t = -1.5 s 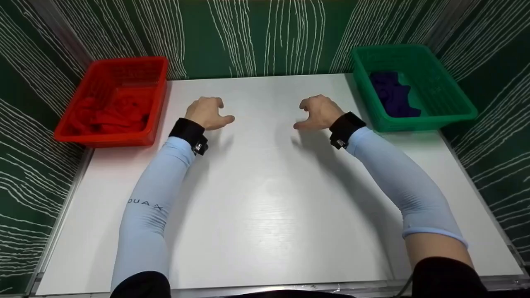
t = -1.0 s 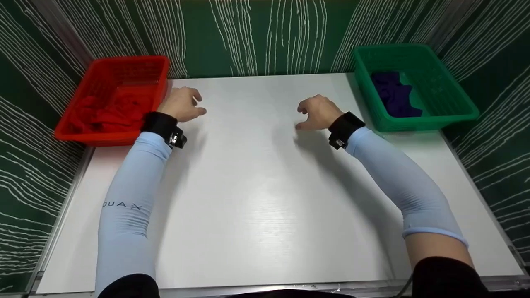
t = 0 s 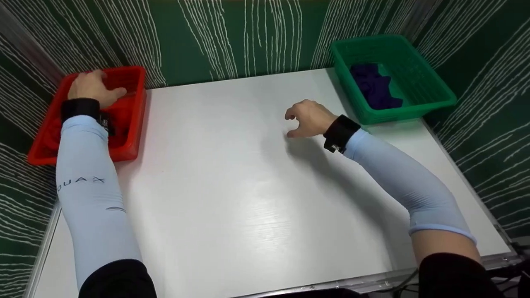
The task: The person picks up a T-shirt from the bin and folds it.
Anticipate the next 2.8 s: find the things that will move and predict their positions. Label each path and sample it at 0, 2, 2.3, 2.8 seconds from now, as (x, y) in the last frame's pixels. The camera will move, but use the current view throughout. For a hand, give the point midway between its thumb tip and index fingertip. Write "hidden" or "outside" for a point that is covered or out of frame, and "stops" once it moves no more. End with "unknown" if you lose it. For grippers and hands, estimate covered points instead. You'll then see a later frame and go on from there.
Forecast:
red T-shirt: (116, 123) (97, 121) (92, 117) hidden

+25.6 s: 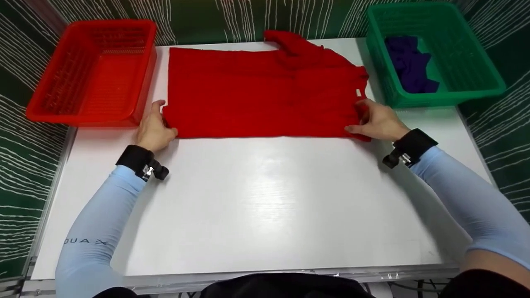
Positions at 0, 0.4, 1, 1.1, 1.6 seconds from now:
left hand: (181, 112) (170, 106) (180, 116) (181, 119) unknown

